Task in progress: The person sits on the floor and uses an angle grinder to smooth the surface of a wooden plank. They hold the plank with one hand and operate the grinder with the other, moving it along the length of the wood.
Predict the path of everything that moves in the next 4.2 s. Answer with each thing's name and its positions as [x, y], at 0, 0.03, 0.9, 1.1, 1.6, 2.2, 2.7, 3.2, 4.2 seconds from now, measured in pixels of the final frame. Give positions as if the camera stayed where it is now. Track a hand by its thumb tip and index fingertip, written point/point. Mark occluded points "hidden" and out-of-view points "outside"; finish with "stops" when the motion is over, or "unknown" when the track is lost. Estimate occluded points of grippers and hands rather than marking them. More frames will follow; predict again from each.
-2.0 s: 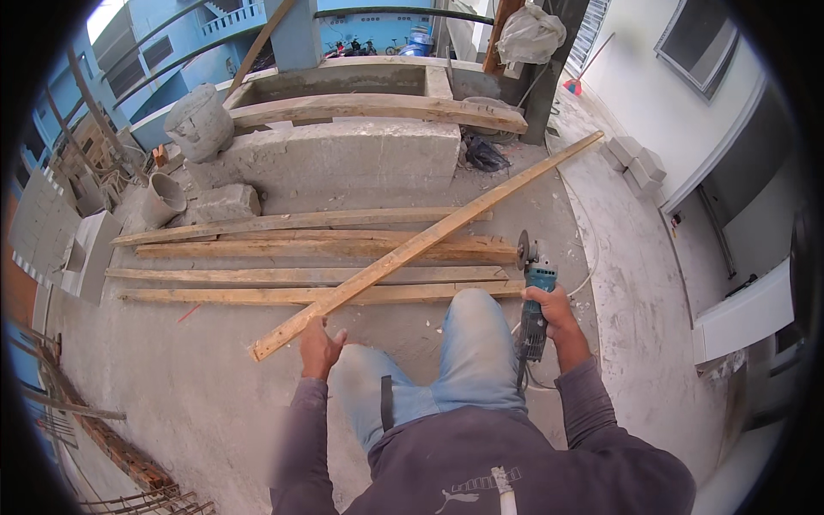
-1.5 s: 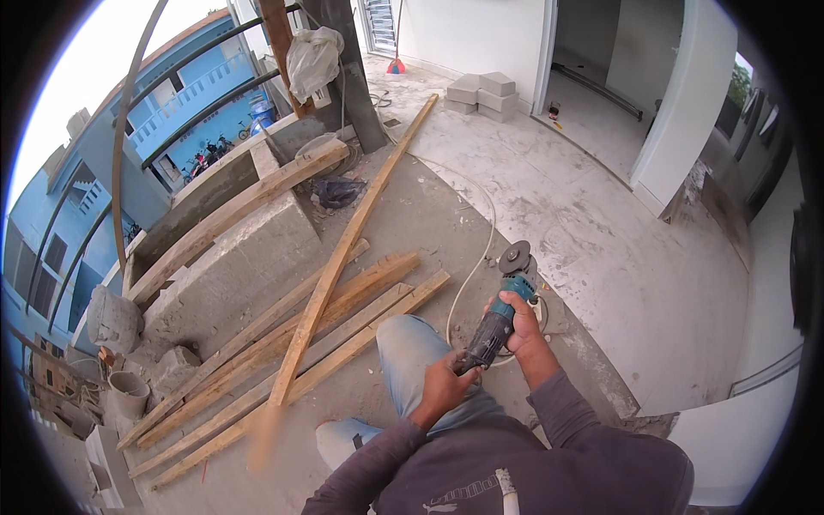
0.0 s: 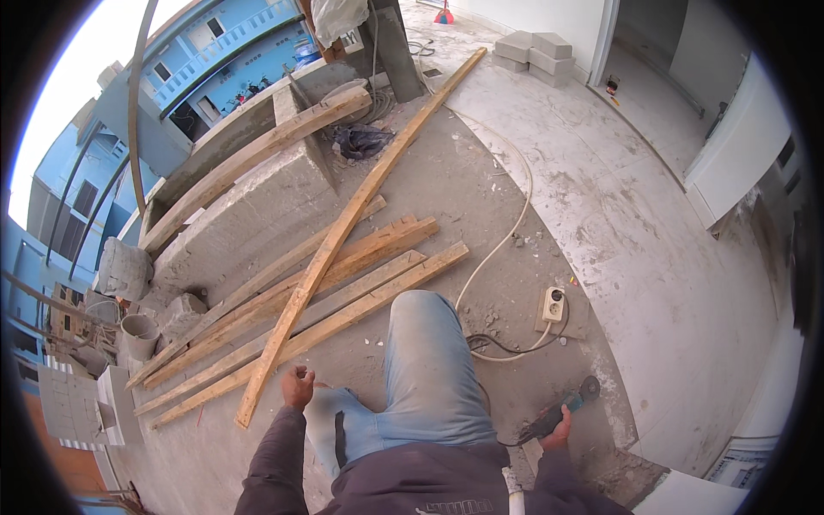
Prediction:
light tan wooden plank: [339, 234] [339, 234] [339, 234] [339, 234] [339, 234] [330, 203] [218, 424] [221, 416] [172, 474]
left hand: [313, 372]/[302, 367] [313, 377]/[302, 371] [341, 418]/[309, 419] [339, 417]/[310, 422] [338, 425]/[319, 423] [305, 384]/[264, 364] [279, 471]/[260, 461] [199, 484]/[183, 506] [210, 447]/[215, 430]
right hand: [564, 406]/[552, 403] [559, 406]/[551, 404] [528, 398]/[535, 402] [485, 362]/[493, 368] [333, 284]/[345, 292] [321, 321]/[323, 326] [437, 203]/[422, 227] [336, 217]/[329, 226] [485, 44]/[462, 49]

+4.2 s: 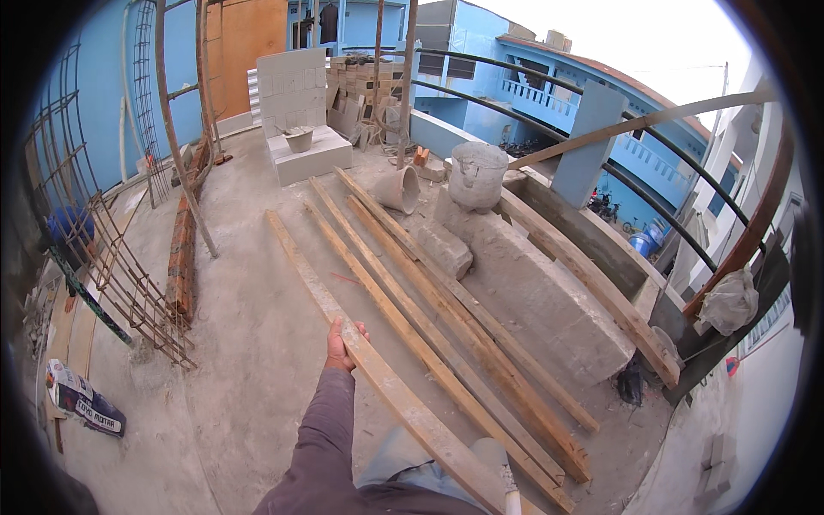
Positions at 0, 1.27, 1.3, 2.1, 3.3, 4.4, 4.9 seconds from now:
light tan wooden plank: [367, 359] [256, 273] stops
yellowish wooden plank with a cement-stained side: [406, 332] [406, 332] [406, 332] [406, 332] [428, 375] [467, 373] [491, 371]
grey weathered wooden plank: [415, 310] [415, 310] [415, 310] [415, 310] [415, 310] [415, 310] [446, 336]
left hand: [334, 317]/[355, 321] [332, 384]/[315, 389] [348, 406]/[333, 408] [383, 465]/[353, 464] [429, 347]/[440, 352] [466, 349]/[465, 355] [527, 405]/[499, 399]
right hand: [723, 487]/[720, 470] [510, 494]/[523, 484] [512, 496]/[526, 487] [524, 487]/[546, 472] [501, 411]/[471, 411] [590, 483]/[587, 461] [618, 481]/[606, 474]

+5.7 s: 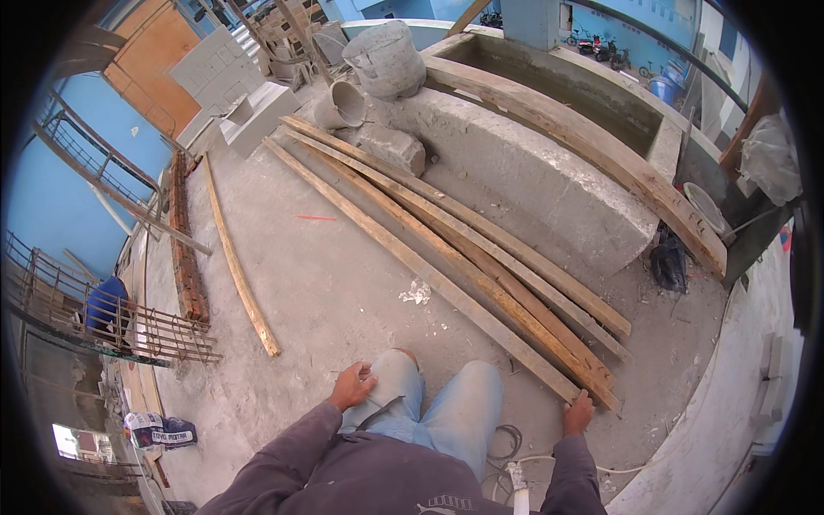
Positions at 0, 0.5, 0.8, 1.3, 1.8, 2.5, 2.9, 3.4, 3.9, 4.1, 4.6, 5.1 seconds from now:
grey weathered wooden plank: [418, 267] [398, 300] [375, 350] [333, 415] [438, 467] [471, 397] [472, 458] outside outside outside [508, 470] [485, 488]
left hand: [376, 379]/[368, 366] [374, 293]/[406, 298] [298, 267]/[321, 266] [272, 294]/[295, 294] [376, 353]/[395, 355] [408, 359]/[396, 344] [443, 392]/[443, 369] outside outside outside [460, 403]/[488, 367] [444, 408]/[467, 397]
right hand: [562, 407]/[582, 392] [565, 478]/[576, 462] outside outside outside/[601, 512] outside outside outside outside outside outside outside

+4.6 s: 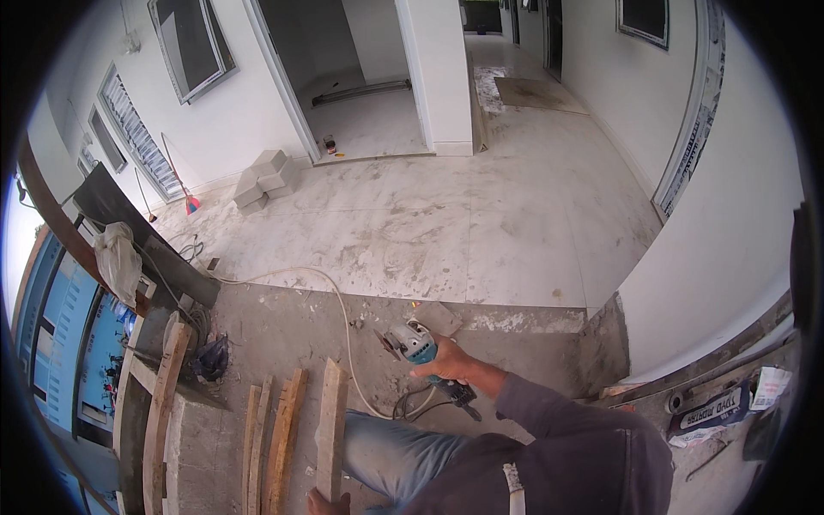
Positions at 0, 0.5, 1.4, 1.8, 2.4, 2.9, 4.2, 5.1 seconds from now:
teal angle grinder: [425, 355] [417, 360] [404, 358] [411, 355] [409, 375] [398, 370] [473, 312] [390, 373]
grey weathered wooden plank: [330, 451] [337, 465] [337, 468] [334, 475] [329, 468] [324, 480] [301, 508] [313, 514]
left hand: [349, 494]/[312, 488] [352, 506]/[332, 495] [357, 506]/[335, 496] [354, 505]/[334, 496] [342, 479]/[347, 480] [350, 478]/[351, 475] [356, 495]/[334, 493] outside
right hand: [411, 373]/[413, 342] [420, 381]/[419, 345] [405, 380]/[401, 350] [414, 373]/[415, 350] [411, 390]/[413, 361] [403, 383]/[403, 359] [460, 331]/[466, 308] [405, 381]/[386, 362]

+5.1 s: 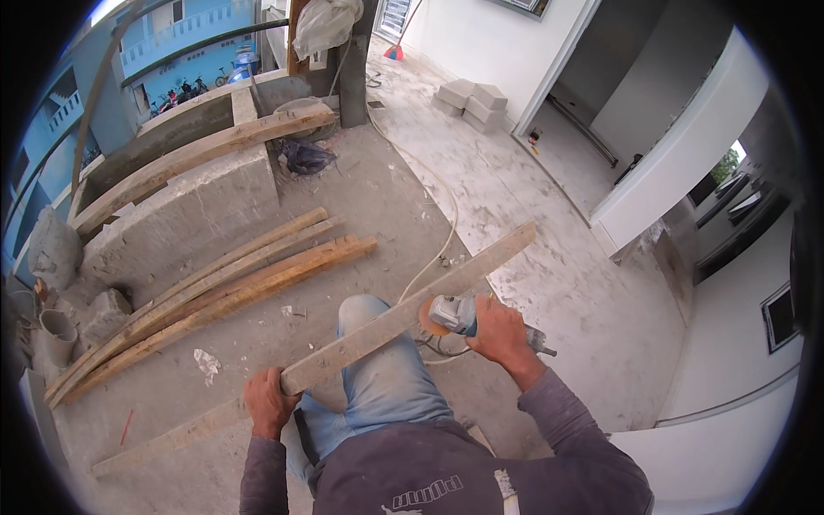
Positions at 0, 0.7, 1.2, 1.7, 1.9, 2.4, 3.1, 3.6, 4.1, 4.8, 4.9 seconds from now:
teal angle grinder: [466, 318] [483, 320] [482, 320] [484, 320] [484, 318] [480, 318] [499, 344] [499, 340] [460, 329] [429, 330] [431, 329]
grey weathered wooden plank: [328, 360] [334, 367] [334, 367] [334, 367] [334, 366] [334, 368] [318, 359] [285, 378] [327, 359] stops
left hand: [298, 390]/[283, 373] [296, 394]/[281, 378] [296, 392]/[283, 380] [297, 391]/[283, 381] [296, 392]/[283, 380] [295, 391]/[282, 382] [286, 400]/[268, 377] [225, 421]/[211, 404] [289, 389]/[277, 380] [303, 386]/[291, 379] [304, 386]/[292, 379]
right hand: [472, 334]/[481, 309] [487, 339]/[499, 310] [487, 338]/[497, 309] [489, 339]/[500, 308] [488, 339]/[499, 307] [484, 341]/[494, 304] [493, 366]/[510, 342] [489, 355]/[501, 333] [462, 349]/[473, 317] [439, 343]/[439, 317] [441, 343]/[440, 317]

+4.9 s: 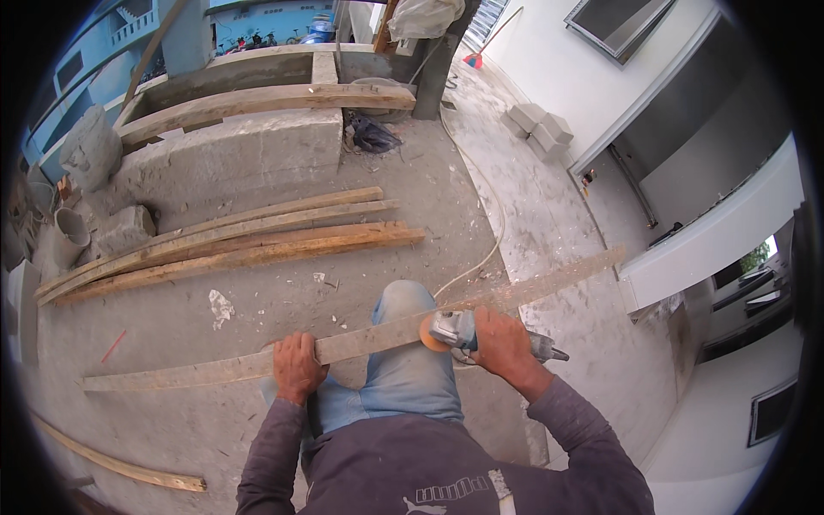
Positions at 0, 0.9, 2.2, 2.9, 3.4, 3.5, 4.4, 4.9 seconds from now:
teal angle grinder: [469, 332] [536, 327] [466, 339] [459, 334] [469, 331] [473, 328] [448, 340] [434, 351]
grey weathered wooden plank: [358, 341] [343, 341] [363, 336] [364, 335] [368, 338] [369, 339] [341, 348] [339, 359]
left hand: [321, 357]/[313, 346] [278, 369]/[273, 347] [344, 346]/[345, 335] [348, 346]/[350, 332] [357, 344]/[356, 337] [356, 345]/[356, 338] [325, 377]/[310, 351] [329, 382]/[316, 361]
right hand: [473, 348]/[481, 323] [524, 344]/[546, 324] [467, 357]/[482, 332] [460, 350]/[473, 325] [471, 346]/[482, 321] [475, 346]/[487, 322] [451, 358]/[462, 331] [437, 373]/[453, 344]

